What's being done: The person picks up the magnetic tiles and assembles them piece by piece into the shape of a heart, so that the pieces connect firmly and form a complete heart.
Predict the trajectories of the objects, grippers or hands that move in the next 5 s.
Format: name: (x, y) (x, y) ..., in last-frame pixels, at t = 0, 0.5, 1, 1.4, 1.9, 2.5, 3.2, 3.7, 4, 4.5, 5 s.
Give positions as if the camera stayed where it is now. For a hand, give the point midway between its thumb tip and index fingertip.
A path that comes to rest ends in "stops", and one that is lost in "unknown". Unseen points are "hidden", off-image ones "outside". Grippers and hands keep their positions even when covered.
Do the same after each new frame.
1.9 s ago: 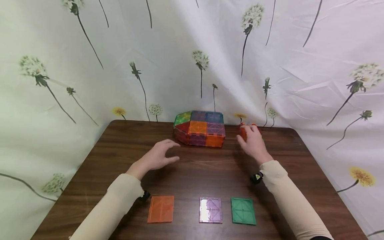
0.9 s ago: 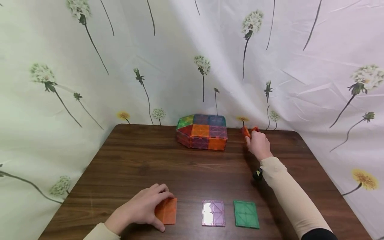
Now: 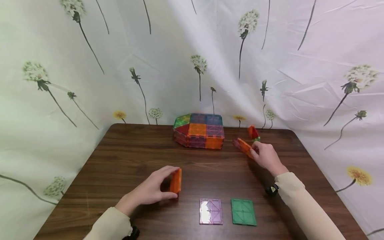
orange square magnetic tile: (176, 181) (181, 173) (191, 163) (194, 159) stops
orange and purple strip of triangle tiles: (244, 147) (236, 158) (219, 158) (211, 156) (209, 154) stops
orange, red and green strip of triangle tiles: (254, 134) (254, 134) (254, 134) (254, 134) (254, 134) (254, 134) (252, 137) (253, 140) (252, 150) (239, 162) (223, 165)
left hand: (171, 181) (177, 172) (186, 162) (189, 159) stops
right hand: (244, 149) (238, 158) (220, 156) (212, 155) (208, 153) (219, 144) (251, 135) (254, 141) (254, 149) (239, 159) (223, 162)

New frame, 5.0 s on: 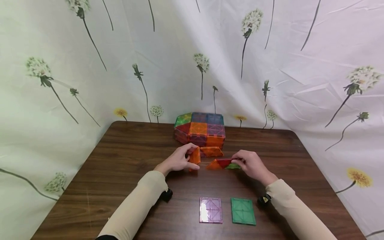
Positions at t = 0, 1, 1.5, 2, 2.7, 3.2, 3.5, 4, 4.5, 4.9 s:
green square magnetic tile: (243, 211) (243, 211) (243, 211) (242, 209) (241, 190) (233, 168) (228, 164) (224, 159) stops
orange, red and green strip of triangle tiles: (224, 164) (209, 167) stops
right hand: (224, 161) (209, 165) (225, 182) (229, 205) (230, 187) (225, 164) (221, 160) (216, 158) (215, 162) (216, 162)

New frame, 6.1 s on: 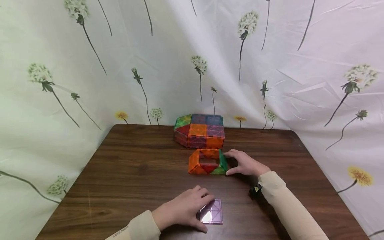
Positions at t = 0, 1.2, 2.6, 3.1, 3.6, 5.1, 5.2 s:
orange square magnetic tile: (194, 160) hidden (194, 158) (194, 158) (192, 155) (190, 148) (190, 148)
purple square magnetic tile: (212, 211) (209, 158) (209, 157) (209, 157) (207, 160) (205, 157) (205, 157)
green square magnetic tile: (223, 161) (223, 161) (223, 161) (223, 160) (222, 159) (218, 151) (218, 150)
orange and purple strip of triangle tiles: (209, 154) hidden hidden hidden hidden (204, 143) (204, 143)
left hand: (204, 214) (201, 157) (189, 158) (189, 157) (190, 155) (187, 146) (188, 145)

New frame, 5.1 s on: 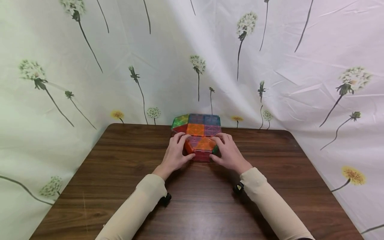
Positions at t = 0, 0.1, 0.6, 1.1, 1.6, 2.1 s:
purple square magnetic tile: (202, 157) (202, 157) (203, 157) (189, 159) (179, 156) hidden
green square magnetic tile: (215, 151) (216, 150) (215, 154) (205, 160) (194, 163) (182, 156)
orange and purple strip of triangle tiles: (202, 143) (202, 143) (203, 145) (195, 146) (189, 147) (180, 139)
large multicolored magnetic tile assembly: (197, 129) (197, 129) (197, 130) (204, 131) (204, 135) (204, 137)
left hand: (185, 146) (186, 145) (192, 147) (180, 149) (179, 155) (168, 148)
right hand: (202, 147) (203, 145) (207, 137) (204, 150) (205, 146) (209, 150)

